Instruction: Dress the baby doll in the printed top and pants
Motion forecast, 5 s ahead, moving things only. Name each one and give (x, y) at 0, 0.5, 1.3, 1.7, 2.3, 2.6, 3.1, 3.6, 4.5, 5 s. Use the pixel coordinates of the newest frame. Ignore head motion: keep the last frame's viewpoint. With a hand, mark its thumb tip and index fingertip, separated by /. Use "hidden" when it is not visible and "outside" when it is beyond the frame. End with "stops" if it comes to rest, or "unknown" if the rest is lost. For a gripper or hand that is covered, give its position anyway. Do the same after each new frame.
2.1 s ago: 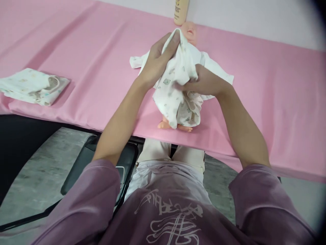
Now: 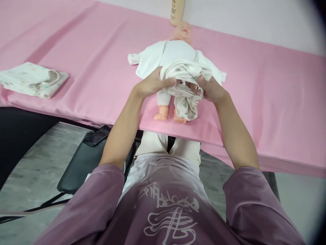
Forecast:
printed white baby pants: (186, 85) (180, 90) (168, 110) (165, 112) (164, 113) (167, 110) (167, 101) (175, 97) (181, 101) (180, 99)
left hand: (180, 76)/(173, 77) (176, 87)/(171, 90) (158, 109)/(154, 109) (156, 111)/(151, 112) (156, 114)/(156, 118) (161, 106)/(163, 104) (159, 93)/(154, 94) (163, 87)/(158, 84) (194, 86)/(189, 88) (193, 81)/(186, 83)
right hand: (196, 76)/(195, 89) (174, 86)/(184, 84) (164, 106)/(170, 108) (162, 108)/(166, 110) (163, 110)/(168, 109) (164, 108)/(172, 110) (171, 102)/(173, 103) (168, 98)/(179, 93) (197, 86)/(192, 85) (192, 99)/(187, 91)

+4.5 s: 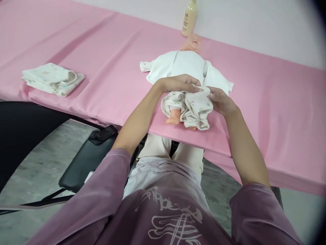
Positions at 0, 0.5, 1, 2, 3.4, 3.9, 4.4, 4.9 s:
printed white baby pants: (190, 108) (189, 106) (192, 105) (190, 105) (192, 97) (190, 97) (191, 97) (199, 99)
left hand: (204, 95)/(198, 96) (204, 91)/(195, 91) (199, 100)/(193, 95) (203, 91)/(197, 92) (205, 72)/(203, 82) (205, 73)/(202, 80) (205, 88)/(203, 83) (205, 85)/(201, 89)
right hand: (207, 95)/(201, 93) (200, 106)/(195, 99) (208, 87)/(197, 85) (199, 108)/(198, 103) (209, 93)/(198, 95) (202, 102)/(195, 102) (203, 95)/(195, 92) (215, 86)/(197, 87)

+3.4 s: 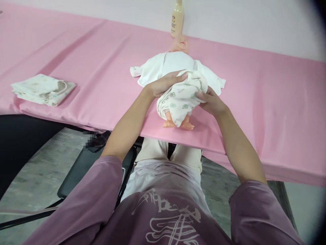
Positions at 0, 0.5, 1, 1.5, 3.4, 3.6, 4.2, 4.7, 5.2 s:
printed white baby pants: (181, 97) (180, 97) (181, 98) (189, 99) (188, 98) (187, 98) (191, 115) (195, 122) (194, 122)
left hand: (192, 72)/(192, 82) (191, 73)/(191, 80) (192, 87)/(193, 83) (192, 84)/(191, 89) (191, 96)/(193, 90) (188, 105)/(189, 95) (184, 109)/(188, 108) (188, 120)/(187, 114) (183, 119)/(188, 114)
right hand: (196, 92)/(188, 95) (190, 102)/(185, 102) (191, 95)/(185, 92) (201, 85)/(186, 87) unknown

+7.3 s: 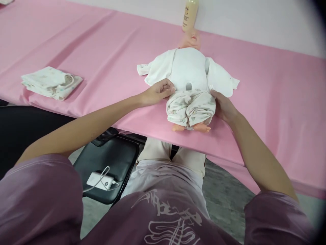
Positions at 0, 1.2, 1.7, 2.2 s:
printed white baby pants: (191, 108) (188, 101) (187, 98) (188, 96)
left hand: (180, 92)/(172, 92) (175, 75)/(171, 79) (177, 71)/(169, 79) (178, 65)/(168, 73)
right hand: (207, 90)/(203, 94) (196, 81)/(204, 87) (199, 74)/(203, 84) (199, 70)/(205, 78)

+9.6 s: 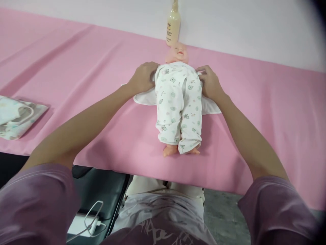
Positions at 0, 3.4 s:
left hand: (167, 77)/(164, 73) (170, 74)/(173, 80)
right hand: (189, 83)/(189, 80) (190, 86)/(191, 87)

